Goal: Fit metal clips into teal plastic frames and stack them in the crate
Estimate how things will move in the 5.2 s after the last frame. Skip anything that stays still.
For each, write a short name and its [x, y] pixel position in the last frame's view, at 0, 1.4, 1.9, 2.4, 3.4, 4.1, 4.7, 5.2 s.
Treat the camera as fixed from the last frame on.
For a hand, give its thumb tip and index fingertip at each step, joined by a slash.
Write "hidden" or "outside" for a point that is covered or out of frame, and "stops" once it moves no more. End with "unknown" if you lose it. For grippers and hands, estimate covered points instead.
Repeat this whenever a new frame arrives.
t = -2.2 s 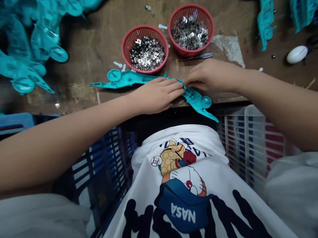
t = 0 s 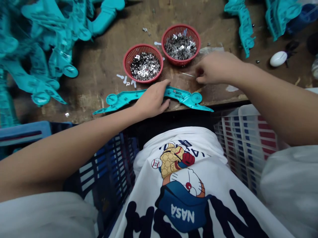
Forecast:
teal plastic frame: [157, 94] [164, 102] [170, 101] [166, 100] [170, 101] [187, 107] hidden outside
thin metal tool: [191, 75] [187, 75] [180, 80] [185, 72] [194, 85] stops
left hand: [166, 101]/[172, 81] [165, 102]/[177, 88] [164, 103]/[177, 92] [166, 101]/[175, 89] [166, 95]/[166, 98] [163, 107]/[170, 95] [159, 98]/[178, 87] [157, 104]/[161, 105]
right hand: [199, 79]/[197, 79] [189, 88]/[187, 87] [180, 91]/[176, 90] [181, 83]/[175, 80] [180, 108]/[177, 96] unknown

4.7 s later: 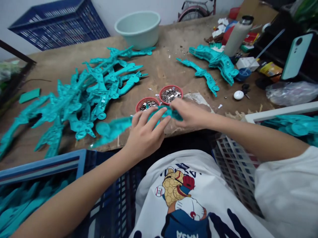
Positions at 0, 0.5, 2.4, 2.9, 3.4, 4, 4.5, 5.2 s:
teal plastic frame: [149, 118] [202, 69] [195, 90] stops
teal plastic frame: hidden hidden [96, 52] [74, 36] [157, 107] [112, 102] [163, 127] [161, 127]
left hand: [158, 128]/[170, 120] [158, 132]/[161, 133] [75, 61]/[77, 71] [18, 55]/[36, 60] [101, 121]/[114, 113] [173, 127]/[169, 128] [161, 143]/[169, 133] [156, 119]/[155, 117]
right hand: [175, 119]/[170, 109] [209, 78]/[212, 75] [185, 103]/[182, 104] unknown

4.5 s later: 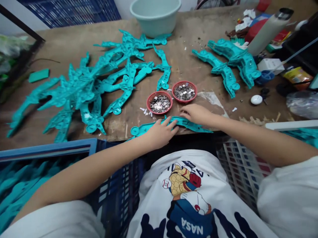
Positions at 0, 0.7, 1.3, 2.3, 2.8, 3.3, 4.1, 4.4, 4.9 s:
teal plastic frame: [171, 123] [169, 123] [169, 123] [173, 122] [172, 121] [175, 120] stops
thin metal tool: [196, 115] [196, 115] [196, 115] hidden hidden hidden hidden [194, 110] [183, 120]
left hand: [169, 139]/[178, 130] [165, 114]/[163, 112] [159, 103]/[165, 101] [174, 122]/[175, 125] [177, 119]/[175, 120] [178, 126]/[180, 125] [173, 129]/[181, 123] [173, 128]/[181, 121] [172, 128]/[177, 117]
right hand: [183, 115]/[182, 116] [184, 95]/[183, 94] [186, 99]/[186, 100] [184, 119]/[184, 119] [181, 118]/[177, 117] [181, 122]/[179, 122] [181, 116]/[179, 119] [195, 111]/[197, 111] [188, 120]/[185, 121]

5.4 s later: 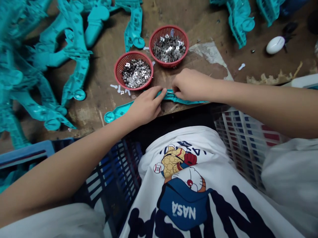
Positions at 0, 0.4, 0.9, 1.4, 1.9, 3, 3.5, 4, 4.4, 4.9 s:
teal plastic frame: [166, 96] [167, 95] [164, 95] [165, 96] [164, 98] outside outside outside outside outside
teal plastic frame: [134, 17] [134, 17] [134, 17] [134, 17] [134, 17] [134, 17] [134, 17] outside hidden [160, 96]
thin metal tool: [172, 93] [173, 93] [173, 69] [172, 75] stops
left hand: [158, 106]/[168, 90] [158, 104]/[168, 92] [159, 104]/[169, 91] [159, 105]/[168, 92] [159, 108]/[167, 96] [155, 99]/[158, 102] [152, 96]/[157, 95] [141, 35]/[133, 32] [185, 41]/[177, 35] [154, 120]/[165, 107]
right hand: [177, 92]/[175, 94] [176, 93]/[176, 95] [166, 80]/[166, 77] [166, 81]/[166, 79] [172, 103]/[169, 89] [228, 18]/[244, 11] [220, 24]/outside outside outside [171, 83]/[169, 80]

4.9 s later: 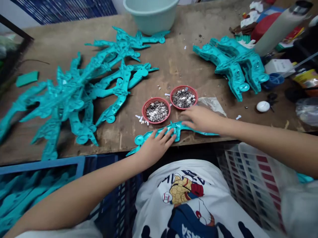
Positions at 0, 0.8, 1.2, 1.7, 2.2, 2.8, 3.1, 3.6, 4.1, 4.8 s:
left hand: [163, 148]/[174, 137] [165, 124]/[162, 118] [162, 115]/[164, 113] [158, 115]/[163, 116] unknown
right hand: [182, 120]/[181, 117] [186, 96]/[186, 94] [188, 97]/[186, 96] [191, 96]/[187, 92] [190, 94]/[186, 92] [194, 95]/[189, 93] [194, 97]/[188, 97] [192, 124]/[194, 120] [192, 124]/[192, 123] [180, 145]/[173, 143]

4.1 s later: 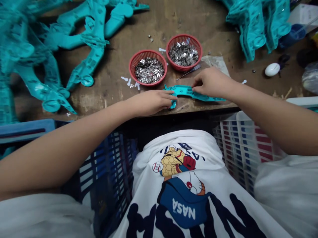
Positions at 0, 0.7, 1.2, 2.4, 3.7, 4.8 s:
teal plastic frame: [173, 93] [175, 91] [175, 92] [170, 97] [170, 97] [164, 98]
thin metal tool: [190, 71] [190, 71] [190, 71] [190, 71] [186, 95] [180, 94]
left hand: [170, 105]/[168, 112] [171, 104]/[170, 106] [170, 110]/[178, 99] [166, 111]/[177, 100] [166, 111]/[176, 91] [168, 112]/[179, 100]
right hand: [190, 91]/[190, 90] [179, 108]/[170, 107] [180, 88]/[183, 84] [180, 95]/[178, 99] [184, 99]/[185, 98] [181, 98]/[180, 100]

